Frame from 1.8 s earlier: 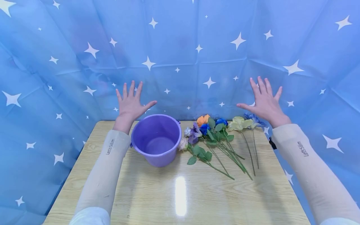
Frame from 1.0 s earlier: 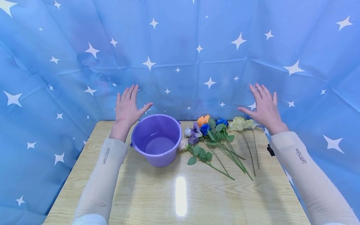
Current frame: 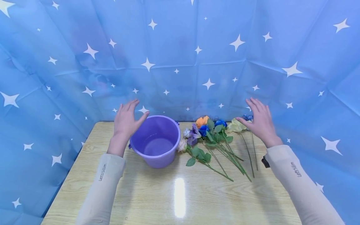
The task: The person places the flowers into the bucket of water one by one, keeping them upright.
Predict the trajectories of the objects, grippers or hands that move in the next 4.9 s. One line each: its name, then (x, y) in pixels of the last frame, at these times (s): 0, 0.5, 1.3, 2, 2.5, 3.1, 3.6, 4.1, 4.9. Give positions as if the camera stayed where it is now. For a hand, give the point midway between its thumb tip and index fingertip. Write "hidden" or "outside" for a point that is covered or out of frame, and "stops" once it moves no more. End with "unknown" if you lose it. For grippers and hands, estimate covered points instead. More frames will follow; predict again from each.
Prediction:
left hand: (148, 106) (146, 115) (143, 132) (140, 139) stops
right hand: (246, 109) (245, 117) (235, 131) (225, 145) (222, 152) (218, 158) (215, 161) (215, 163) (214, 168)

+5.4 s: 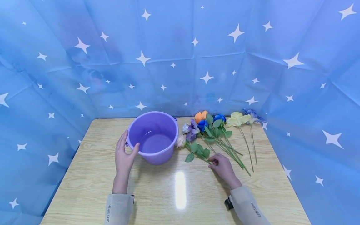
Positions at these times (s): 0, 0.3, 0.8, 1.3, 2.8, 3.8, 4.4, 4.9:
pale pink rose: (195, 154) (195, 154) (195, 154) (196, 153) (198, 145) (200, 134) (198, 130) (192, 129)
right hand: (213, 164) (213, 164) (213, 164) (214, 165) (215, 159) (217, 150) (215, 147) (210, 144)

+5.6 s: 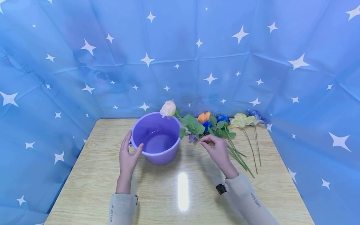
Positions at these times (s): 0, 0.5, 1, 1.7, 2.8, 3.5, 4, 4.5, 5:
pale pink rose: (185, 126) (175, 122) (160, 115) (139, 105) (140, 114) (141, 115) (142, 119) (143, 121) (144, 122)
right hand: (204, 142) (196, 137) (182, 129) (162, 121) (160, 128) (160, 128) (159, 132) stops

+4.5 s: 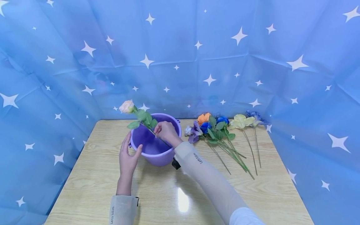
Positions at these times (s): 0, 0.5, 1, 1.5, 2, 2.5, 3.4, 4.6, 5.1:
pale pink rose: (142, 122) (143, 123) (147, 130) stops
right hand: (160, 135) (159, 136) (158, 135) (158, 133) (157, 130) (159, 127) (170, 123) (204, 130) (214, 140)

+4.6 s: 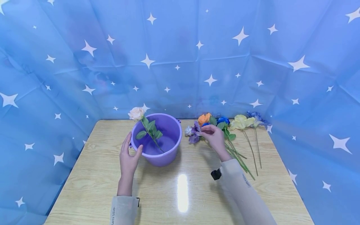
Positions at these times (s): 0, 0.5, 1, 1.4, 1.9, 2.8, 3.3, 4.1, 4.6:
right hand: (205, 131) (214, 140) (217, 146) (217, 149) (216, 149) (214, 147) (214, 145) (213, 141) (212, 137)

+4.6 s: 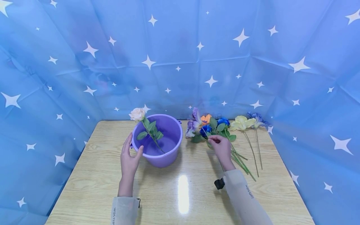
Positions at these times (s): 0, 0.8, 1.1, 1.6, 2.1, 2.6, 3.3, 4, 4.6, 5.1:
purple iris: (206, 135) (204, 128) (201, 125) (195, 118) (187, 111) (177, 105) (159, 100) (160, 118) (159, 121) (160, 123)
right hand: (213, 138) (210, 131) (207, 127) (201, 120) (193, 113) (183, 107) (165, 102) (165, 119) (165, 124) (165, 127)

